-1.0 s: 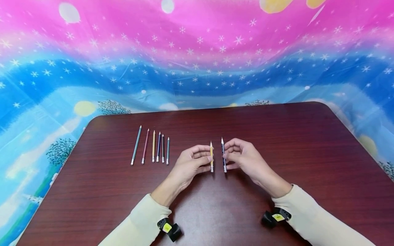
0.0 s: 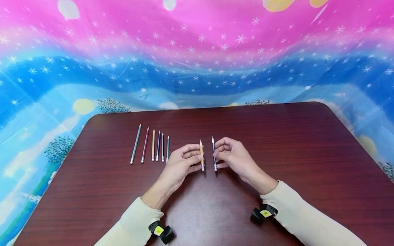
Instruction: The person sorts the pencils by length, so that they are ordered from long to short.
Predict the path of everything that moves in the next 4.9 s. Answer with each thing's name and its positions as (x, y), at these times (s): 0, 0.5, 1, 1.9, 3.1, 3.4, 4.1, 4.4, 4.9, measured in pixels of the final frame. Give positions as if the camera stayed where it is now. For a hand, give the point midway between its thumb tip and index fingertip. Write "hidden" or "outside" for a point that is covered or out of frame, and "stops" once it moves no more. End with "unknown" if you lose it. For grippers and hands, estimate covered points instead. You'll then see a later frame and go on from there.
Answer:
short yellow pencil: (202, 155) (179, 158) (172, 158) (166, 154) (162, 154) (165, 155) (172, 148) (178, 149) (181, 150)
short dark blue pencil: (214, 154) (196, 149) (181, 149) (173, 149) (174, 151) (174, 152) (174, 152) (174, 152) hidden
left hand: (204, 153) (180, 156) (173, 155) (167, 151) (164, 150) (165, 151) (173, 146) (179, 146) (183, 148)
right hand: (216, 152) (197, 148) (183, 147) (175, 147) (177, 148) (182, 148) (213, 147) (226, 148) (234, 148)

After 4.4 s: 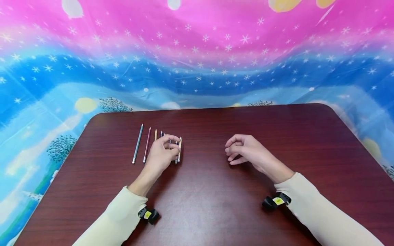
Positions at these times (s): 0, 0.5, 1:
left hand: (181, 147) (185, 149) (188, 151)
right hand: (229, 149) (237, 149) (239, 150)

